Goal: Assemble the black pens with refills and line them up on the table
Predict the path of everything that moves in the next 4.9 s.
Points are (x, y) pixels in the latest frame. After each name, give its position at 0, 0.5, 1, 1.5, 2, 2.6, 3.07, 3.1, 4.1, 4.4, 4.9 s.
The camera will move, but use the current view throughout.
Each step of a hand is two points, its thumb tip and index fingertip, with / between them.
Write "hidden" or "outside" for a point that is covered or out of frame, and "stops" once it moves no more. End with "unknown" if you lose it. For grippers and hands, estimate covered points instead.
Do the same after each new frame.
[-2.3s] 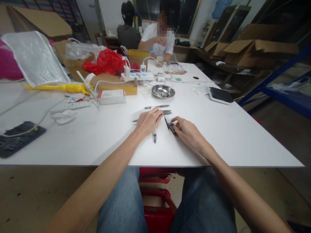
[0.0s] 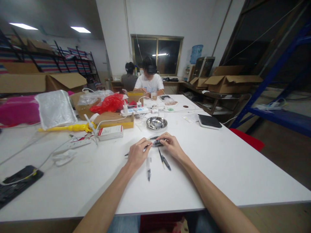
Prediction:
black gel pen: (142, 148) (141, 149) (144, 148) (148, 145) (146, 142) (154, 140) (155, 144) (155, 143) (154, 144) (153, 144) (152, 142)
left hand: (152, 144)/(153, 146) (151, 145)/(152, 147) (153, 147)/(154, 146) (165, 154)/(164, 135) (157, 141)/(157, 128) (153, 144)/(156, 136) (152, 144)/(153, 144) (152, 144)/(154, 144) (152, 145)/(150, 145) (153, 145)/(152, 145) (150, 143)/(149, 143)
right hand: (159, 140)/(156, 140) (158, 143)/(154, 143) (154, 145)/(154, 145) (160, 137)/(159, 140) (153, 145)/(151, 145) (157, 140)/(157, 140) (159, 137)/(160, 147) (159, 137)/(160, 147) (157, 137)/(159, 151) (159, 136)/(160, 147) (156, 142)/(156, 143)

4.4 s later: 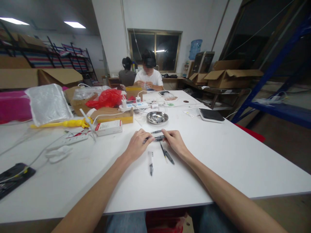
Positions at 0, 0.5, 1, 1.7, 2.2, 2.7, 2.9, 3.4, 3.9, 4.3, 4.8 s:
black gel pen: (155, 137) (153, 135) (154, 131) (152, 133) (153, 136) (153, 136) (153, 136) hidden hidden hidden hidden
clear pen barrel with black clicker: (151, 163) (151, 163) (151, 163) (151, 163) (153, 164) (146, 154) (142, 129) (145, 137) (148, 142) stops
thin black ink refill: (163, 151) (163, 151) (163, 151) (163, 151) (163, 151) (163, 151) (163, 151) (163, 151) (163, 151) (165, 153) (167, 133)
left hand: (154, 138)/(153, 139) (151, 137)/(150, 137) (150, 131)/(149, 132) (146, 133)/(149, 133) (152, 156)/(148, 158) (145, 146)/(148, 139) (145, 125)/(145, 119) (145, 132)/(150, 133) (152, 139)/(153, 139) (153, 139)/(151, 144) (155, 140)/(153, 141)
right hand: (160, 129)/(162, 141) (158, 135)/(158, 136) (158, 127)/(161, 134) (158, 133)/(158, 133) (162, 131)/(158, 129) (161, 133)/(157, 132) (153, 146)/(155, 146) (152, 149)/(154, 150) (158, 143)/(164, 145) (161, 141)/(163, 145) (167, 124)/(167, 129)

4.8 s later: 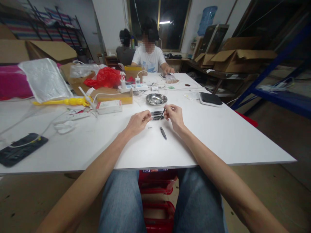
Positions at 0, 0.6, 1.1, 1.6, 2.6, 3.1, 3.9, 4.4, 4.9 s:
thin black ink refill: (163, 112) (157, 111) (154, 113) (148, 111) (151, 114) hidden hidden hidden hidden
black pen grip tip: (163, 133) (163, 133) (163, 133) (163, 133) (163, 133) (163, 133) (163, 133) (163, 130) (162, 121)
small metal spring: (150, 127) (150, 127) (150, 127) (150, 129) (157, 111) (153, 117) hidden hidden hidden
left hand: (152, 118)/(151, 119) (152, 117)/(150, 119) (151, 116)/(152, 117) (147, 113)/(146, 117) (148, 116)/(146, 120) (150, 118)/(153, 117) (154, 119)/(152, 119) (155, 120)/(157, 122) (155, 122)/(156, 124)
right hand: (165, 104)/(164, 109) (164, 102)/(165, 107) (154, 109)/(159, 119) (148, 131)/(148, 128) (156, 111)/(156, 112) (150, 117)/(155, 118) (151, 114)/(158, 119) (162, 132)/(165, 131) (162, 123)/(160, 122)

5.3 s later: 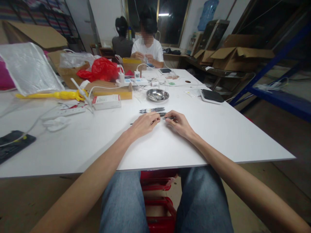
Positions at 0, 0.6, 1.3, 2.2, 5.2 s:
clear pen barrel with black clicker: (145, 121) (142, 115) (151, 116) (155, 110) (152, 117)
black pen grip tip: (168, 118) (159, 110) (160, 114) (164, 107) (162, 116)
left hand: (159, 120)/(160, 123) (152, 112)/(152, 114) (152, 120)/(156, 115) (151, 112)/(150, 114) unknown
right hand: (165, 120)/(165, 119) (156, 110)/(155, 110) (154, 117)/(155, 114) (159, 107)/(160, 110) unknown

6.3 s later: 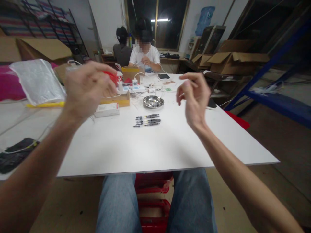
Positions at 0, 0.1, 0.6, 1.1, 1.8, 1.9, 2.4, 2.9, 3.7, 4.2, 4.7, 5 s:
clear pen barrel with black clicker: (145, 125) (145, 125) (148, 125) (149, 125) (148, 123) (147, 124) (147, 122) (146, 121) (146, 121) (146, 121) (144, 120) (139, 118)
left hand: (108, 78)/(115, 78) (133, 95)/(136, 95) (142, 117)/(144, 117) (148, 127)/(148, 125) (146, 118)/(145, 121) (144, 119)/(145, 121) (141, 120)/(142, 122) (144, 119)/(143, 123) (144, 119)/(142, 122) (147, 121)/(143, 123) (144, 118)/(145, 119) (141, 117)/(142, 118)
right hand: (188, 79)/(182, 80) (167, 90)/(164, 91) (156, 116)/(154, 114) (152, 125)/(152, 123) (152, 117)/(153, 123) (152, 117)/(153, 124) (149, 119)/(150, 123) (149, 121)/(150, 121) (148, 122)/(147, 119) (152, 120)/(150, 119) (151, 120)/(149, 119) (156, 113)/(155, 115)

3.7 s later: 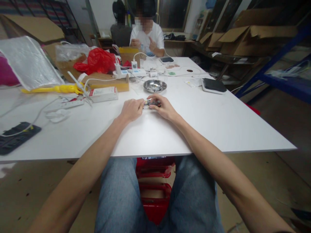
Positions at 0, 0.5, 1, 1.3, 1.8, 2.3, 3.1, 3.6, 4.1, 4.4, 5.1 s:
clear pen barrel with black clicker: (145, 104) (146, 104) (143, 103) (138, 101) (140, 104) (139, 104) (141, 115) (146, 119) (145, 119) (145, 121) (146, 125)
thin black ink refill: hidden hidden hidden (148, 99) (149, 97) (147, 98) (148, 97) (153, 103) (154, 114) (155, 121) (152, 124)
left hand: (144, 103)/(142, 108) (147, 105)/(143, 108) (144, 102)/(146, 104) (141, 101)/(142, 102) (144, 103)/(144, 105) (145, 103)/(144, 105) (153, 102)/(149, 102) (157, 107)/(154, 105) (151, 107)/(150, 109) (150, 111)/(149, 111) (149, 113)/(148, 111)
right hand: (148, 105)/(148, 102) (153, 104)/(151, 103) (152, 104)/(150, 103) (157, 95)/(157, 98) (157, 93)/(158, 99) (150, 101)/(154, 108) (147, 98)/(149, 104) (150, 96)/(153, 101) (147, 112)/(153, 115) (148, 118)/(154, 120) (149, 116)/(157, 119)

